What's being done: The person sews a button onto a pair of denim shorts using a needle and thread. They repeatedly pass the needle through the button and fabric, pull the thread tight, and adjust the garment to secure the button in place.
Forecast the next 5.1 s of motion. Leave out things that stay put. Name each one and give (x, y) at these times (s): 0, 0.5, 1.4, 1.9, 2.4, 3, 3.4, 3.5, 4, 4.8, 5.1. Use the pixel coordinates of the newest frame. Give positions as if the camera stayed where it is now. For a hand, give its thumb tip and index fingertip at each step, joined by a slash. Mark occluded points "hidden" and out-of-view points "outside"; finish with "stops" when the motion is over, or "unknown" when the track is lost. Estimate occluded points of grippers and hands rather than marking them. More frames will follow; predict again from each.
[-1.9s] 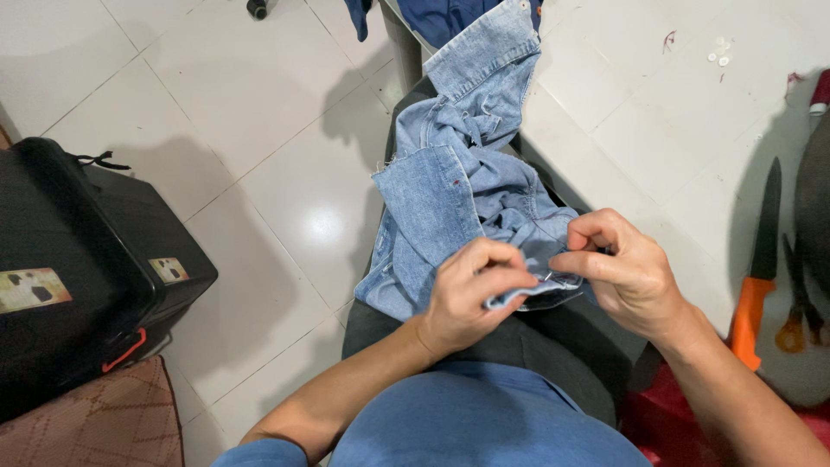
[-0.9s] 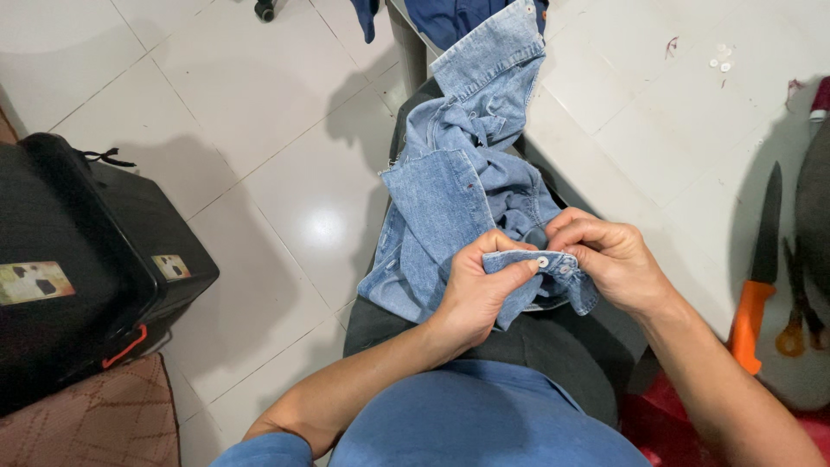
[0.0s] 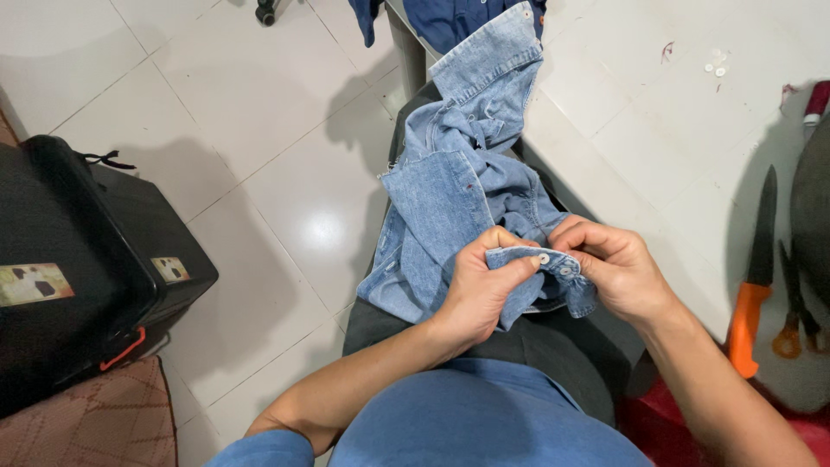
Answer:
sewing needle with dark red thread: hidden (561, 249) (554, 281) hidden hidden (549, 250) (573, 222) (580, 223) (546, 226) (541, 228) (547, 235)
small white button: (542, 258) (546, 275) (547, 279) (548, 281) (539, 259) (542, 242) (539, 229) (532, 224) (535, 222) (536, 226) (537, 228)
left hand: (537, 260)/(529, 255) (543, 281)/(544, 266) (535, 311)/(542, 305) (539, 280)/(535, 273) (533, 259)/(525, 255) (533, 240)/(533, 234) (529, 227)/(531, 229) (522, 221)/(524, 222) (523, 224)/(524, 218) (527, 232)/(525, 223) (533, 246)/(537, 229)
right hand: (564, 257)/(556, 257) (578, 249)/(568, 249) (573, 289)/(568, 278) (564, 268)/(557, 269) (566, 239)/(556, 232) (553, 252)/(560, 241) (591, 227)/(599, 231) (618, 216)/(623, 219) (559, 232)/(561, 225) (555, 238)/(553, 233) (551, 236)/(557, 230)

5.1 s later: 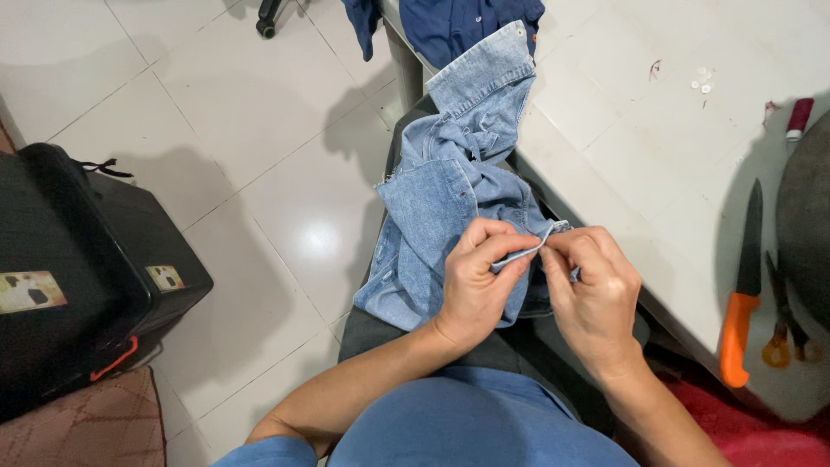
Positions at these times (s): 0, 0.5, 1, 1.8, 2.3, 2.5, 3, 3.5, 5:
sewing needle with dark red thread: (541, 246) (551, 257) (597, 157) (668, 123) (564, 233) (574, 238) (638, 145) hidden (540, 275)
small white button: (532, 239) (534, 244) (537, 248) (527, 246) (533, 250) (534, 261) (533, 254) (506, 241) hidden
left hand: (527, 256)/(532, 240) (537, 277)/(551, 263) (526, 249)/(539, 242) (514, 245)/(526, 242) (520, 250)/(532, 247) (528, 258)/(539, 256) (521, 252)/(534, 251) (498, 239)/(507, 237) (526, 303)/(529, 296)
right hand: (545, 246)/(550, 241) (562, 258)/(561, 253) (606, 149)/(603, 159) (675, 125)/(669, 134) (577, 240)/(573, 228) (591, 241)/(582, 236) (654, 137)/(636, 140) (824, 91)/(821, 99) (562, 264)/(553, 265)

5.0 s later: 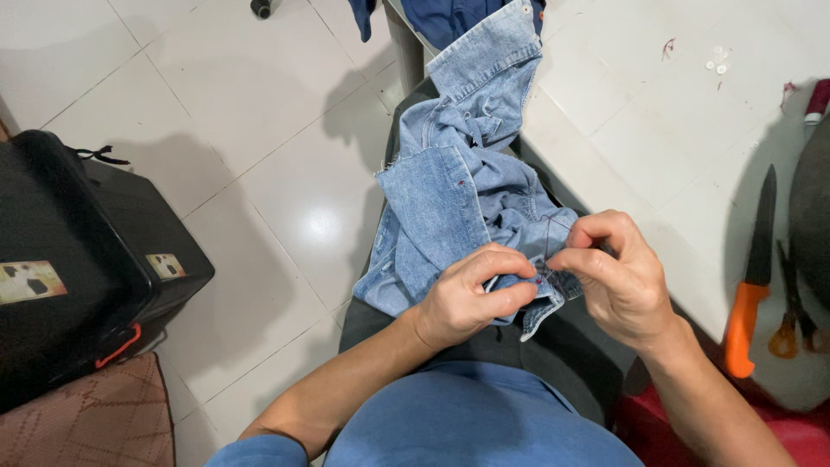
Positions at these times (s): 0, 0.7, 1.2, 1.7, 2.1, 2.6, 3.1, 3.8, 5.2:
sewing needle with dark red thread: (543, 269) hidden hidden hidden (542, 254) (554, 282) (550, 284) hidden hidden
left hand: (529, 298)/(532, 291) (528, 274)/(533, 258) (537, 265)/(540, 253) (533, 259)/(538, 250) (528, 272)/(532, 257) (528, 304)/(534, 296) (531, 306)/(536, 297) (525, 280)/(538, 279) (542, 285)/(543, 269)
right hand: (566, 257)/(556, 258) (557, 252)/(550, 252) (553, 252)/(551, 254) (555, 253)/(552, 255) (558, 251)/(552, 253) (579, 275)/(567, 266) (569, 283)/(563, 274) (560, 271)/(555, 271) (560, 266)/(554, 269)

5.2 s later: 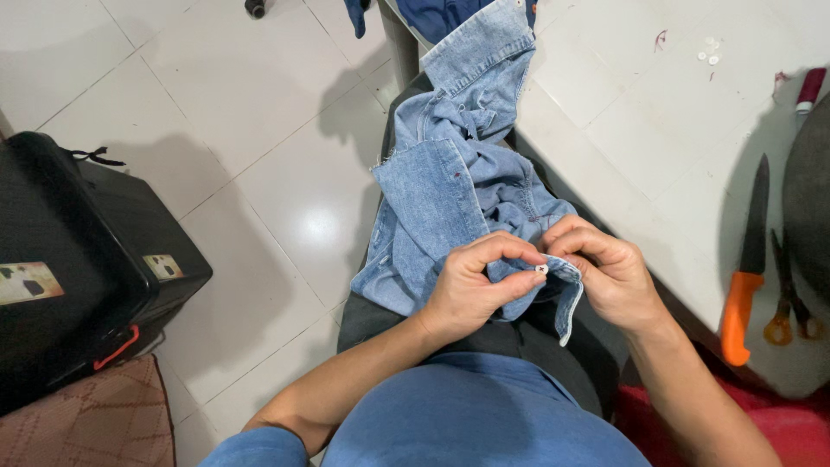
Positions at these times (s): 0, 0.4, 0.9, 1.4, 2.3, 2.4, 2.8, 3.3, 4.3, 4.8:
small white button: (541, 269) hidden hidden hidden hidden hidden (550, 287) (555, 276) (541, 243) (522, 218)
left hand: (539, 279)/(540, 263) (530, 283)/(537, 267) (532, 309)/(531, 305) (531, 311)/(534, 307) (536, 301)/(541, 287) (537, 298)/(541, 285) (538, 285)/(540, 277) (547, 273)/(541, 263) (528, 237)/(532, 236) (524, 235)/(527, 230)
right hand: (557, 260)/(551, 263) (565, 263)/(557, 262) (579, 281)/(571, 275) (579, 287)/(572, 276) (583, 286)/(573, 274) (582, 283)/(572, 271) (565, 272)/(562, 277) (570, 269)/(565, 265) (559, 314)/(561, 306) (560, 272)/(556, 249)

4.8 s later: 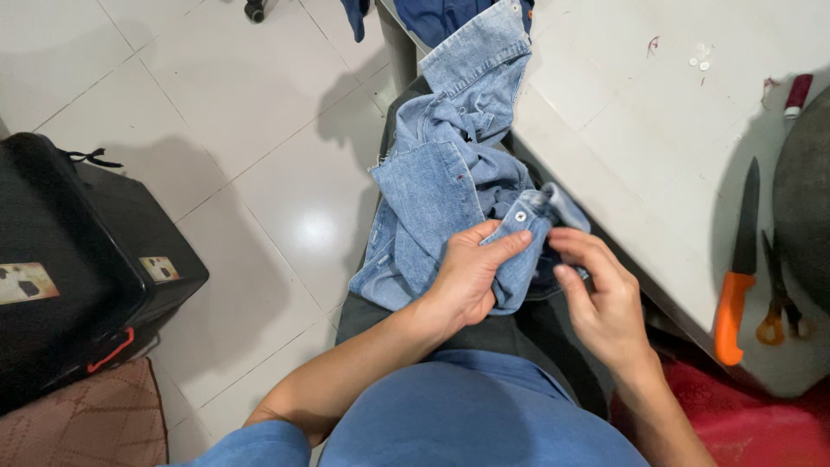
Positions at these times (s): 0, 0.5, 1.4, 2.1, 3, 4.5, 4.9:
sewing needle with dark red thread: hidden (543, 229) (527, 219) (717, 219) (534, 234) hidden (541, 251)
small white button: (520, 217) (537, 225) (526, 214) (508, 212) (516, 213) hidden hidden
left hand: (522, 233)/(525, 228) (528, 239)/(534, 235) (519, 222)/(523, 229) (502, 215)/(507, 218) (509, 217)/(510, 213) (521, 250)/(531, 244) (530, 254)/(539, 247)
right hand: (558, 269)/(554, 246) (545, 230)/(550, 222) (532, 216)/(542, 215) (750, 214)/(753, 216) (542, 237)/(544, 231) (609, 243)/(608, 229) (551, 254)/(546, 250)

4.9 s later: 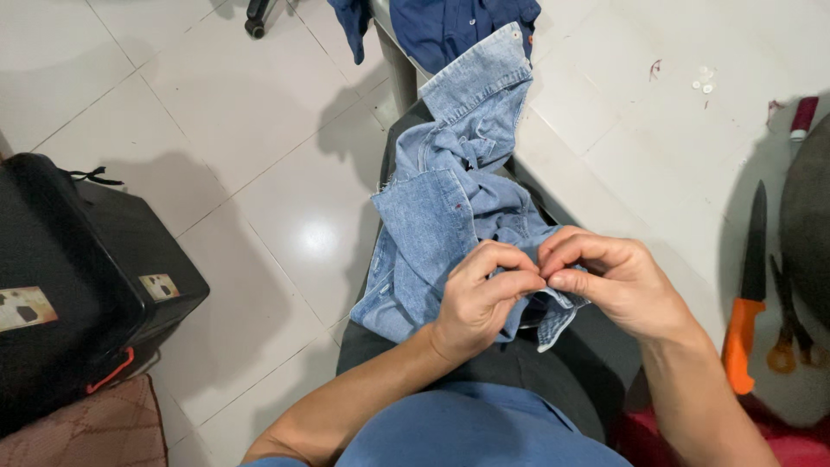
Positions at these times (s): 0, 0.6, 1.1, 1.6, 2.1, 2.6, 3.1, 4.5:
light blue denim garment: (458, 208) (457, 203) (456, 205) (458, 204) (461, 206) (455, 209) (466, 204) (444, 222)
sewing needle with dark red thread: (542, 276) (616, 161) (719, 118) (628, 151) (581, 190) (584, 174) (588, 166) (603, 176)
small white button: hidden (523, 248) (488, 239) (488, 226) (493, 234) hidden hidden hidden
left hand: (531, 282)/(540, 276) (517, 249)/(524, 245) (482, 238)/(488, 234) (480, 227)/(488, 227) (486, 233)/(491, 226) (482, 242)/(484, 237) (515, 246)/(516, 240) (487, 253)/(491, 245)
right hand: (552, 280)/(548, 276) (630, 152)/(629, 166) (768, 100)/(769, 106) (642, 153)/(645, 145) (588, 188)/(591, 188) (595, 171)/(596, 170) (597, 164)/(600, 163) (618, 175)/(618, 170)

